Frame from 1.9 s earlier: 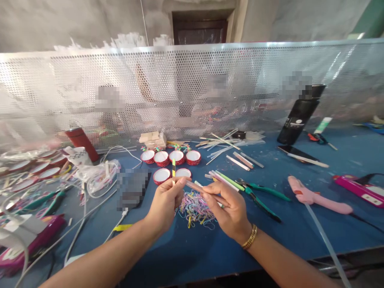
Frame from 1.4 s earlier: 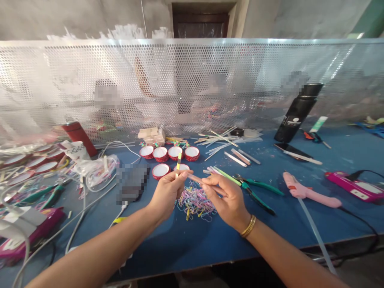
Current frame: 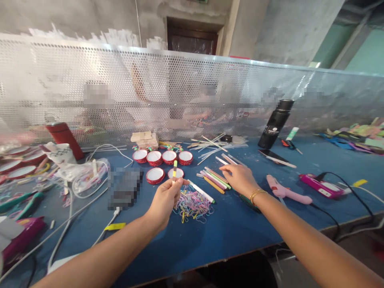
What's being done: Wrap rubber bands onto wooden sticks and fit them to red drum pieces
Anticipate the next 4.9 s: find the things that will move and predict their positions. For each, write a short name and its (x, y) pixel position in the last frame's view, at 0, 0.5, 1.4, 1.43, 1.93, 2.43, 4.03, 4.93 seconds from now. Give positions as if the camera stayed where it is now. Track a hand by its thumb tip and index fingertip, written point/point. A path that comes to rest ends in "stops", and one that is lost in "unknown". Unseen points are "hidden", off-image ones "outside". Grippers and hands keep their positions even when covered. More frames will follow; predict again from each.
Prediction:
wooden stick with colored stripes: (175, 173) (173, 174) (185, 179) (186, 179) (186, 180) (184, 177) (193, 182) (196, 189)
pink hot glue gun: (286, 192) (286, 192) (286, 192) (286, 192) (286, 192) (286, 192) hidden (230, 201)
left hand: (186, 176)/(187, 185) (183, 177)/(188, 183) (194, 186)/(196, 188) (195, 187)/(195, 189) (196, 184)/(196, 187) (194, 183)/(191, 188) (200, 190)/(196, 196) (202, 194)/(200, 191)
right hand: (225, 171)/(220, 170) (195, 191)/(192, 189) (196, 187)/(194, 197) (196, 188)/(194, 196) (203, 182)/(196, 194) (213, 177)/(206, 176) unknown

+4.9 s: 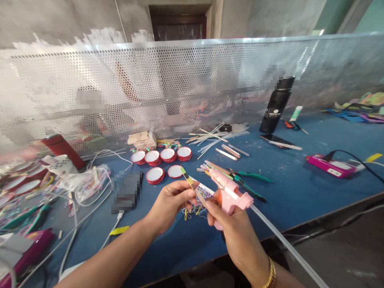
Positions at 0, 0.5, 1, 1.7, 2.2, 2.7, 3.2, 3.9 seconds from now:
pink hot glue gun: (230, 194) (226, 198) (236, 223) (228, 222) (227, 223) (228, 226) (227, 232) (224, 233)
left hand: (198, 191)/(198, 188) (188, 181)/(186, 184) (184, 179)/(182, 186) (186, 182)/(186, 186) (186, 182)/(185, 187) (185, 180)/(184, 184) (185, 180)/(184, 184) (186, 181)/(184, 188)
right hand: (205, 197)/(211, 207) (212, 202)/(209, 203) (242, 223)/(222, 243) (235, 223)/(223, 247) (234, 225)/(226, 252) (233, 226)/(229, 255) (232, 227)/(236, 250) (230, 227)/(236, 251)

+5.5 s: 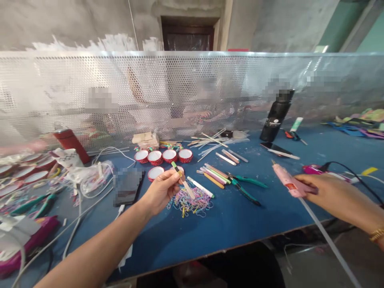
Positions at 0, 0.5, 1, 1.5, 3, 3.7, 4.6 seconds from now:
wooden stick with colored stripes: (183, 180) (186, 186) (193, 204) (192, 213) (179, 180) (179, 175) (180, 175)
pink hot glue gun: (292, 184) (275, 185) stops
small red drum piece: (178, 170) (178, 170) (178, 170) (178, 170) (205, 168) (199, 189) (195, 194)
left hand: (182, 174)/(179, 181) (185, 178)/(183, 184) (194, 196)/(192, 199) (194, 205)/(195, 206) (176, 173)/(177, 176) (177, 170)/(175, 174) (180, 172)/(178, 178)
right hand: (298, 191)/(292, 186) (286, 191)/(278, 184) unknown

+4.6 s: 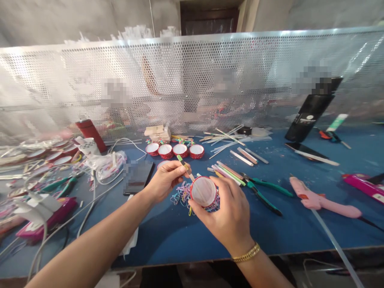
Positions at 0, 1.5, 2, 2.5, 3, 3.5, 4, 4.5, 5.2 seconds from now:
wooden stick with colored stripes: (188, 170) (189, 172) (189, 171) (191, 171) (192, 169) (195, 167) stops
small red drum piece: (203, 192) (202, 191) (201, 189) (202, 189) (204, 186) (207, 185) stops
left hand: (188, 168)/(186, 173) (192, 172)/(190, 174) (192, 173)/(189, 175) (192, 175)/(191, 173) (195, 177)/(196, 179) (196, 179)/(204, 180) (196, 178)/(204, 177) (197, 179)/(204, 178) (200, 181)/(201, 178)
right hand: (191, 198)/(209, 178) (190, 199)/(208, 178) (191, 198)/(208, 177) (192, 196)/(209, 176) (193, 194)/(212, 175) (195, 191)/(215, 173) stops

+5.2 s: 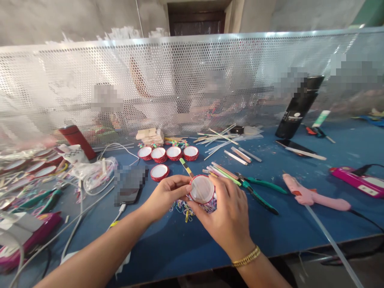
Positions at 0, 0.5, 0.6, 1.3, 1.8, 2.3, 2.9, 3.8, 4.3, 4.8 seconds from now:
wooden stick with colored stripes: (188, 170) (189, 167) (189, 167) (188, 168) (188, 168) (189, 169) (188, 171) (176, 163) (181, 169) (180, 171)
small red drum piece: (202, 190) (199, 189) (199, 189) (199, 190) (199, 190) (199, 191) (197, 191) (181, 175) (182, 185) (181, 188)
left hand: (195, 187)/(196, 183) (192, 181)/(196, 180) (192, 181)/(196, 180) (192, 181)/(195, 180) (192, 182)/(195, 180) (192, 182)/(195, 181) (192, 182)/(193, 178) (180, 169)/(179, 168) (182, 176)/(181, 177) (182, 181)/(182, 179)
right hand: (191, 198)/(209, 176) (194, 198)/(207, 178) (194, 198)/(207, 179) (194, 199)/(207, 180) (193, 200)/(207, 180) (193, 200)/(206, 181) (192, 201)/(206, 180) (228, 187)/(232, 174) (233, 193)/(236, 179) (249, 186)/(246, 179)

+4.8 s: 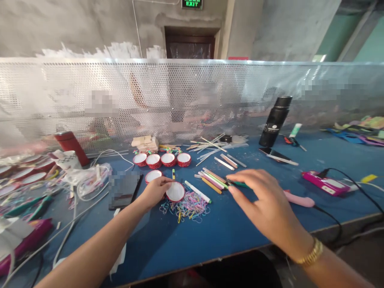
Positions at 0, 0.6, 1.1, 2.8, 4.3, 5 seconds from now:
green-handled pliers: (240, 185) (240, 185) (240, 185) hidden (222, 224) (220, 211)
thin white stick: hidden hidden hidden (193, 180) (198, 194) (198, 194)
left hand: (176, 185)/(176, 184) (172, 183)/(172, 180) (163, 185)/(170, 179) (187, 187)/(188, 195) (189, 198)/(193, 201) (188, 199)/(191, 201)
right hand: (231, 185)/(229, 180) (208, 163)/(207, 164) (198, 164)/(199, 166) unknown

